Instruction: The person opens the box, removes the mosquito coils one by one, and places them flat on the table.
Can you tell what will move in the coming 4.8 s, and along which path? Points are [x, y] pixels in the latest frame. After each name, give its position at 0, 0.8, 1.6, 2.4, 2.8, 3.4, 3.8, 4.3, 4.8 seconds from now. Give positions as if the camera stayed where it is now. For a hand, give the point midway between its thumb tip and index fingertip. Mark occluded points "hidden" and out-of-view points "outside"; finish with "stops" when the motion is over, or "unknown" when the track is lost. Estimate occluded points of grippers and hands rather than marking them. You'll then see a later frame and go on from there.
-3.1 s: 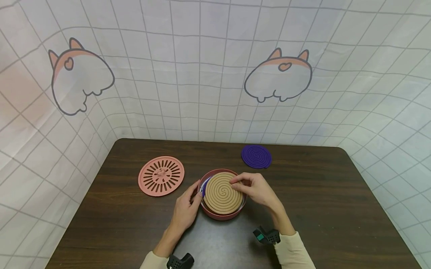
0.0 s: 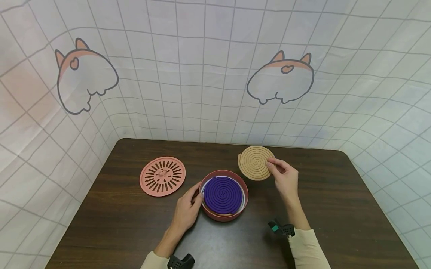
tan mosquito coil: [257, 163] [277, 154] [288, 153] [290, 158] [290, 159] [287, 160] stops
right hand: [265, 160] [285, 154] [293, 154] [294, 160] stops

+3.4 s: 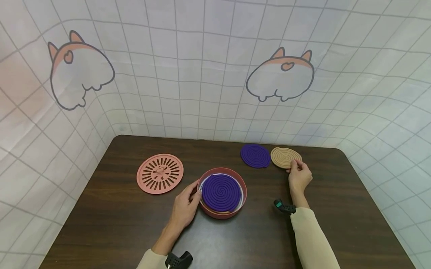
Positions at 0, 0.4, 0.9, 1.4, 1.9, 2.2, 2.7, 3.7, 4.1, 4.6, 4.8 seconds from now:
right hand: [290, 159] [288, 161] [288, 160] [291, 159] [290, 156] [288, 153] [282, 150] [266, 154] [260, 157] [252, 161] [249, 162]

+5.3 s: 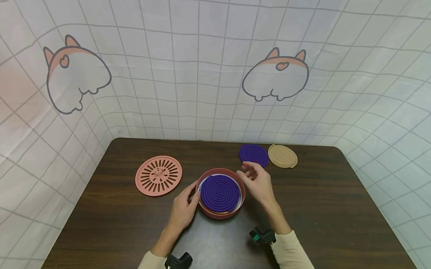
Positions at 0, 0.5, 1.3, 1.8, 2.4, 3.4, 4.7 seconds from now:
right hand: [239, 167] [232, 173] [227, 178] [227, 179] [227, 179] [227, 180] [227, 185]

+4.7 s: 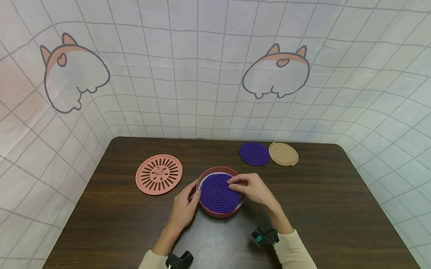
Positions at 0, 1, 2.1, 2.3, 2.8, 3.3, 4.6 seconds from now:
purple mosquito coil: [220, 193] [223, 189] [235, 177] [239, 174] [249, 167] [261, 161] [293, 153]
right hand: [228, 184] [232, 180] [245, 172] [248, 169] [259, 164] [271, 159] [299, 155]

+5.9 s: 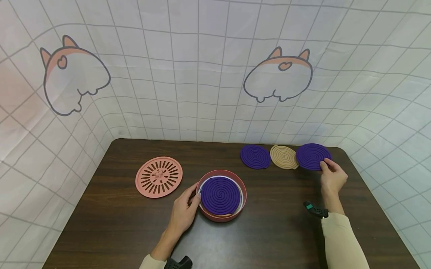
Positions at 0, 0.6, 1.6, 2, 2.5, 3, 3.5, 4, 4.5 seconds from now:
right hand: [317, 159] [322, 161] [320, 162] [320, 163] [320, 160] [319, 156] [316, 152] [310, 151] [301, 152]

